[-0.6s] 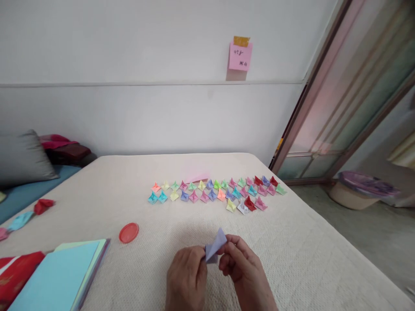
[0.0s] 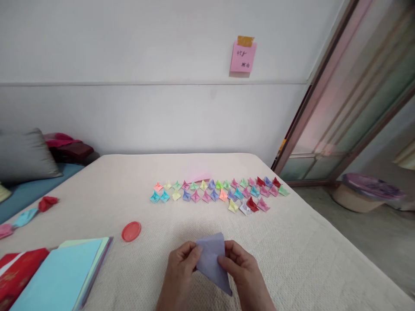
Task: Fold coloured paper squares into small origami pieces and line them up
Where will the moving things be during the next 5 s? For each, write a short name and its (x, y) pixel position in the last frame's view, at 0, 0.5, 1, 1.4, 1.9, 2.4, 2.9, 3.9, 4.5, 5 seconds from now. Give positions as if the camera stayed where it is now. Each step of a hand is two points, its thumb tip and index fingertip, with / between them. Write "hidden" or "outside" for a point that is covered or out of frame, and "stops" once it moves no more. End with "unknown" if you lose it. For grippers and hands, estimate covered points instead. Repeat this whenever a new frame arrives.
lavender origami paper: (213, 260) (213, 262) (212, 263) (210, 265) (204, 258) (203, 259) (205, 252) (203, 240) (203, 248) (205, 249)
left hand: (204, 246)/(204, 259) (206, 250)/(209, 250) (208, 251)/(210, 254) (204, 249)/(207, 253) (198, 243)/(200, 241) (195, 240)/(196, 237) (198, 240)/(199, 245) (202, 244)/(203, 247) (200, 243)/(200, 246) (199, 240)/(201, 240)
right hand: (217, 256)/(216, 250) (218, 265)/(209, 245) (219, 271)/(208, 248) (218, 273)/(207, 250) (215, 258)/(210, 247) (212, 266)/(205, 246) (216, 259)/(217, 233) (216, 259)/(214, 265) (208, 269)/(207, 276) (224, 244)/(219, 239)

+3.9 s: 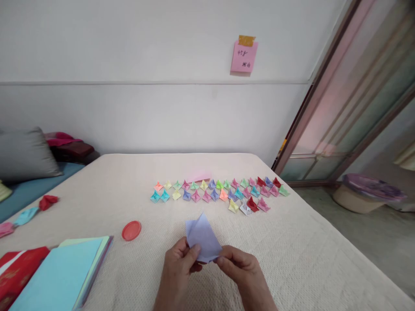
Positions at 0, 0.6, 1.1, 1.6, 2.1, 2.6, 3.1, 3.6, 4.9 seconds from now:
lavender origami paper: (203, 239) (204, 248) (205, 249) (209, 254) (201, 231) (200, 252) (207, 260) (208, 258) (208, 269)
left hand: (202, 243)/(203, 247) (200, 243)/(200, 246) (200, 240)/(201, 239) (199, 239)/(204, 239) (193, 237)/(196, 238) (193, 271)/(203, 268) (202, 255)/(202, 234) (215, 274)/(201, 234) (196, 243)/(194, 229)
right hand: (216, 259)/(214, 265) (208, 268)/(207, 276) (225, 244)/(219, 238) (217, 253)/(214, 252) (229, 246)/(229, 235) (239, 266)/(219, 245) (241, 259)/(224, 252) (239, 259)/(226, 261) (236, 271)/(216, 268)

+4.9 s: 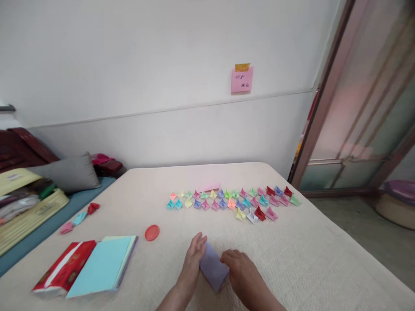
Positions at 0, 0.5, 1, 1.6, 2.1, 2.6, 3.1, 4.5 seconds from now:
lavender origami paper: (213, 266) (205, 259) (207, 253) (207, 252) (207, 252) (204, 251) stops
left hand: (203, 243)/(202, 232) (194, 248)/(199, 247) (198, 267)/(205, 257) (202, 258)/(205, 259) (200, 256)/(205, 258) (210, 287)/(218, 265) (217, 295)/(218, 268) (192, 247)/(188, 240)
right hand: (237, 270)/(220, 267) (220, 277)/(212, 278) (220, 265)/(216, 258) (221, 261)/(218, 257) (221, 260)/(219, 258) (223, 260)/(220, 261) (221, 260)/(219, 261) (219, 259)/(214, 253)

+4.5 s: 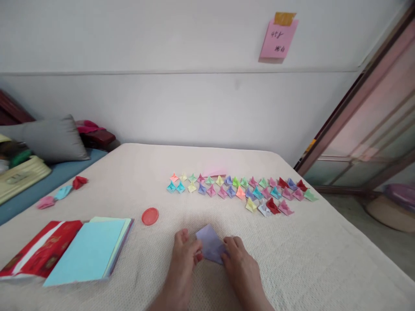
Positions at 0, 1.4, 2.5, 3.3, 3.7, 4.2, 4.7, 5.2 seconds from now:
lavender origami paper: (211, 244) (228, 255) (228, 255) (237, 260) (237, 255) (224, 244) (234, 248) (230, 237)
left hand: (200, 239)/(194, 230) (217, 263)/(223, 271) (215, 260)/(221, 257) (222, 260)/(224, 259) (222, 240)/(221, 249) (219, 239)/(218, 248) (234, 256)/(227, 263) (227, 244)/(229, 246)
right hand: (229, 254)/(223, 246) (244, 292)/(234, 283) (242, 265)/(236, 260) (241, 262)/(232, 242) (241, 252)/(235, 252) (248, 241)/(240, 228) (246, 246)/(247, 237) (254, 250)/(252, 238)

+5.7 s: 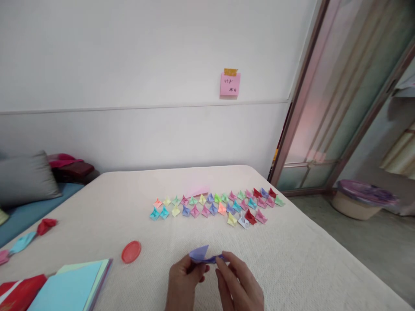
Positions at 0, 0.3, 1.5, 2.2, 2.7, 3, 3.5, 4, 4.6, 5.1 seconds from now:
lavender origami paper: (205, 256) (210, 259) (215, 264) (208, 283) (207, 284) (208, 290) (207, 282) (214, 265) (213, 270) (219, 274)
left hand: (207, 261)/(208, 261) (208, 264)/(211, 266) (203, 266)/(215, 269) (200, 287)/(209, 293) (205, 283)/(199, 290) (206, 285)/(201, 292) (204, 278)/(199, 286) (202, 273)/(196, 256) (209, 271)/(208, 256) (211, 277)/(208, 257)
right hand: (223, 271)/(216, 259) (222, 270)/(215, 263) (223, 277)/(210, 279) (223, 285)/(210, 295) (219, 296)/(217, 299) outside (214, 294)/(211, 278) (221, 275)/(224, 247) (219, 273)/(218, 258) (222, 277)/(219, 265)

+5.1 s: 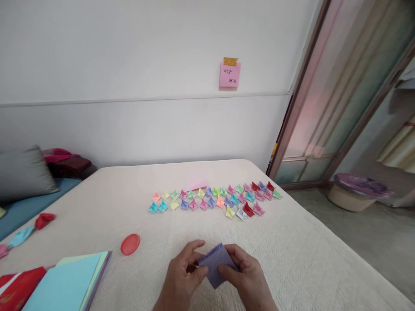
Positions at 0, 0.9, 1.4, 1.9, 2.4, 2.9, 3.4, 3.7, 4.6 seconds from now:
lavender origami paper: (217, 263) (216, 262) (216, 265) (214, 268) (212, 267) (213, 268) (213, 267) (211, 264) (210, 257)
left hand: (209, 267)/(206, 248) (204, 268)/(213, 272) (203, 269)/(205, 256) (208, 271)/(203, 269) (206, 269)/(205, 266) (203, 263)/(205, 260) (199, 262)/(200, 266) (204, 258)/(200, 251) (204, 261)/(208, 256)
right hand: (219, 267)/(216, 255) (221, 262)/(220, 246) (221, 263)/(221, 253) (220, 267)/(217, 253) (220, 270)/(216, 255) (215, 266)/(211, 267) (217, 274)/(211, 272) (216, 270)/(206, 272) (222, 262)/(220, 261)

